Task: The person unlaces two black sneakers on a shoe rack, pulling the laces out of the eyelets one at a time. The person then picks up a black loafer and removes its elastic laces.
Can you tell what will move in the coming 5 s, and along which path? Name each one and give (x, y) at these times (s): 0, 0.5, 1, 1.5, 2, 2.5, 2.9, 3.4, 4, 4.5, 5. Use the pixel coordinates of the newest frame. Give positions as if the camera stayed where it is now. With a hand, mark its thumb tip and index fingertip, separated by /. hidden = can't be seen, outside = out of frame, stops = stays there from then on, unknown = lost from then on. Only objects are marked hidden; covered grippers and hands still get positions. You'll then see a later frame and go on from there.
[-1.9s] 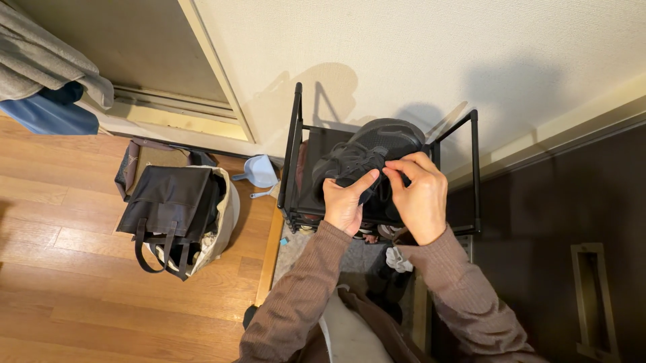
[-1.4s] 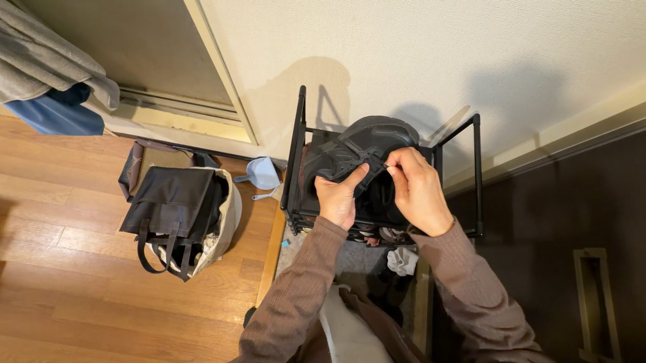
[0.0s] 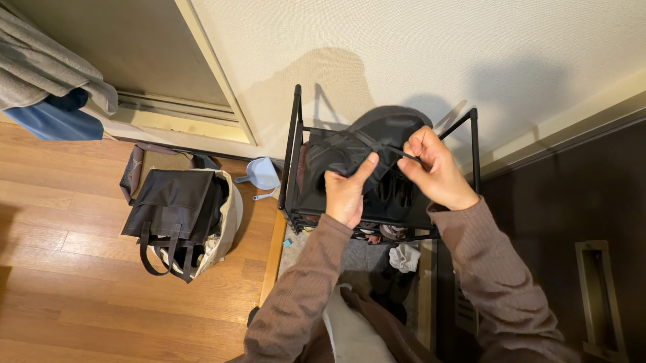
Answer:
black shoelace: (385, 148) (387, 154) (392, 158) (396, 161) (388, 173) (392, 170) (397, 183) (395, 169) (427, 164) (374, 154) (373, 154)
left hand: (374, 159)/(371, 150) (371, 159)/(365, 149) (370, 160)/(364, 154) (364, 161)/(354, 150) (354, 159)/(345, 150) (356, 159)/(348, 152) (354, 156)/(348, 147) (355, 158)/(345, 149) (351, 155)/(340, 146) (348, 155)/(339, 146) (352, 158)/(343, 150)
right hand: (404, 166)/(417, 156) (406, 164)/(416, 165) (408, 172)/(419, 173) (428, 182)/(432, 176) (415, 203)/(408, 189) (404, 189)/(394, 196) (427, 200)/(407, 196) (420, 183)/(420, 185) (522, 190)/(518, 188) (408, 170)/(407, 164) (386, 161)/(389, 154)

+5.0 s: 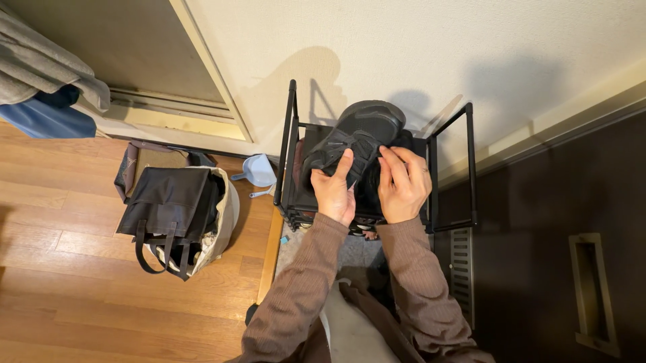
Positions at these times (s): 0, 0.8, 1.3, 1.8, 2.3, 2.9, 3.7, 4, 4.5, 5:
black sneaker: (354, 140) (359, 143) (361, 143) (356, 143) (358, 158) (350, 149) (353, 166) (364, 164) (366, 146) (362, 142)
black shoelace: (368, 147) (371, 155) (377, 167) (367, 156) (375, 165) (371, 163) (384, 133) (372, 134) (360, 146) (368, 150)
left hand: (347, 152)/(339, 144) (352, 157)/(342, 148) (358, 155)/(347, 146) (352, 155)/(341, 147) (353, 164)/(340, 154) (346, 157)/(333, 148) (323, 159)/(338, 156) (308, 162)/(351, 155) (314, 153)/(354, 146) (333, 154)/(360, 145)
right hand: (381, 155)/(384, 147) (388, 166)/(388, 164) (393, 171)/(386, 163) (402, 188)/(380, 158) (419, 215)/(384, 167) (389, 163)/(390, 154) (396, 98)/(401, 95) (364, 95)/(365, 92) (367, 169)/(371, 163) (369, 170)/(373, 171)

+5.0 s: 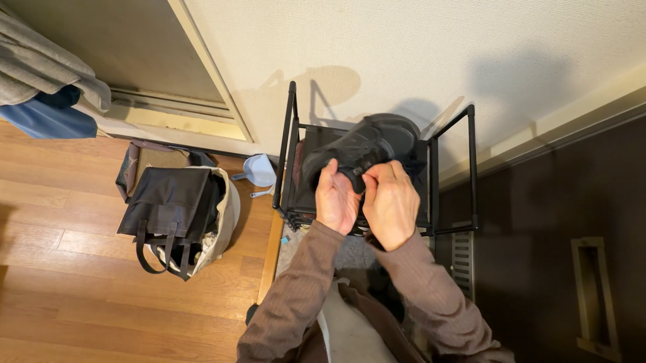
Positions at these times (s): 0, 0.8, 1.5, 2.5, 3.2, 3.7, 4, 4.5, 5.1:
black sneaker: (361, 148) (360, 147) (364, 147) (369, 153) (369, 155) (360, 159) (358, 161) (355, 155) (353, 160)
black shoelace: (367, 156) (367, 156) (375, 173) (382, 207) (381, 168) (367, 170) (373, 167) (365, 166) (370, 151)
left hand: (332, 160)/(359, 151) (323, 157)/(342, 158) (325, 155)/(352, 145) (328, 159)/(356, 148) (332, 164)/(358, 154) (359, 177)/(351, 176) (364, 178)/(352, 183) (353, 170)/(347, 168) (356, 169)/(351, 171)
right hand: (368, 177)/(372, 178) (355, 175)/(366, 174) (381, 187)/(388, 178) (405, 238)/(411, 237) (386, 180)/(389, 175) (372, 176)/(378, 176) (380, 172)/(381, 177) (369, 171)/(371, 167) (373, 148)/(371, 157)

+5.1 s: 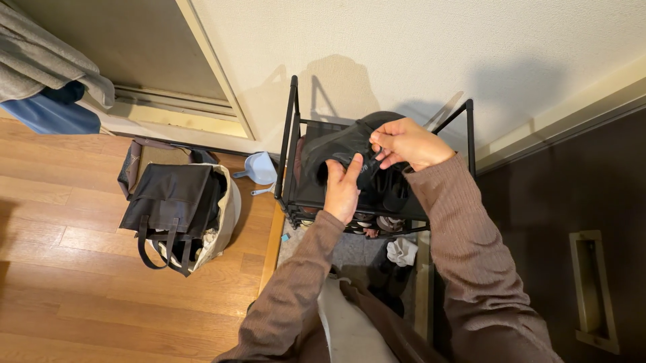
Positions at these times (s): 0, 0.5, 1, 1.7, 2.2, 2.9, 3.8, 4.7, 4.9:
black sneaker: (353, 149) (355, 145) (355, 159) (349, 152) (353, 154) (353, 146) (349, 158) (363, 153) (368, 150)
black shoelace: (370, 140) (364, 142) (373, 142) (364, 136) (362, 109) (359, 140) (346, 97) (369, 146) (372, 150)
right hand: (373, 137)/(371, 147) (368, 150)/(374, 147) (369, 113)/(376, 104) (369, 132)/(371, 133) (367, 75)/(367, 74) (359, 153)/(370, 148) (361, 91)/(367, 90) (377, 157)/(379, 153) (374, 164)/(376, 159)

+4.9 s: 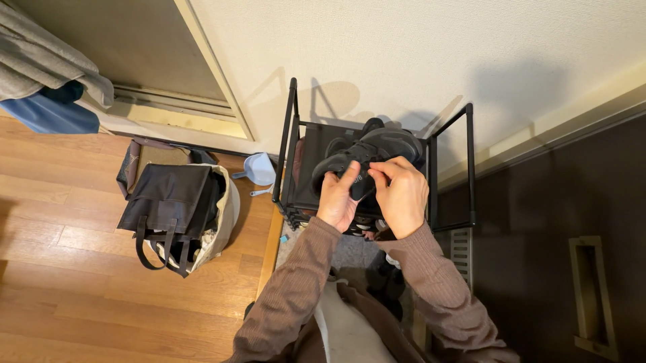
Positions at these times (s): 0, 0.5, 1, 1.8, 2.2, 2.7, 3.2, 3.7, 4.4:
black sneaker: (366, 155) (368, 157) (368, 157) (354, 151) (356, 152) (352, 153) (354, 154) (356, 157) (349, 153)
black shoelace: (370, 155) (371, 160) (378, 176) (366, 184) (359, 168) (368, 198) (361, 176) (367, 198) (375, 201)
left hand: (352, 164)/(358, 162) (359, 169)/(351, 167) (358, 164)/(349, 159) (345, 158)/(336, 156) (347, 162)/(338, 161) (343, 161)/(334, 159) (345, 162)/(336, 161) (347, 163)/(339, 160) (339, 159)/(332, 158)
right hand: (372, 169)/(374, 164) (376, 174)/(380, 173) (386, 192)/(391, 187) (373, 202)/(382, 198) (359, 174)/(365, 174) (377, 227)/(387, 226) (357, 187)/(365, 189) (376, 223)/(385, 224) (378, 263)/(387, 260)

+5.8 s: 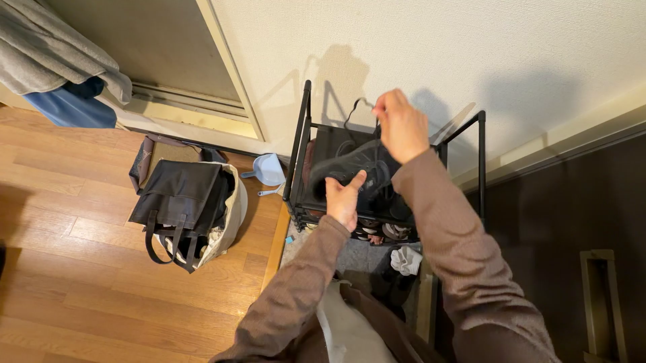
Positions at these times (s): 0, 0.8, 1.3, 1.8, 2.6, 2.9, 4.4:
black sneaker: (356, 169) (369, 212) (360, 217) (355, 218) (345, 175) (352, 180) (326, 152)
black shoelace: (363, 105) (431, 105) hidden hidden (381, 160) (379, 115) (419, 111)
left hand: (361, 173)/(348, 169) (369, 216)/(357, 206) (360, 225)/(350, 214) (355, 221)/(343, 206) (350, 179)/(337, 169) (354, 186)/(339, 173) (308, 158)/(314, 153)
right hand: (376, 112)/(381, 109) (485, 9)/(488, 0) unknown

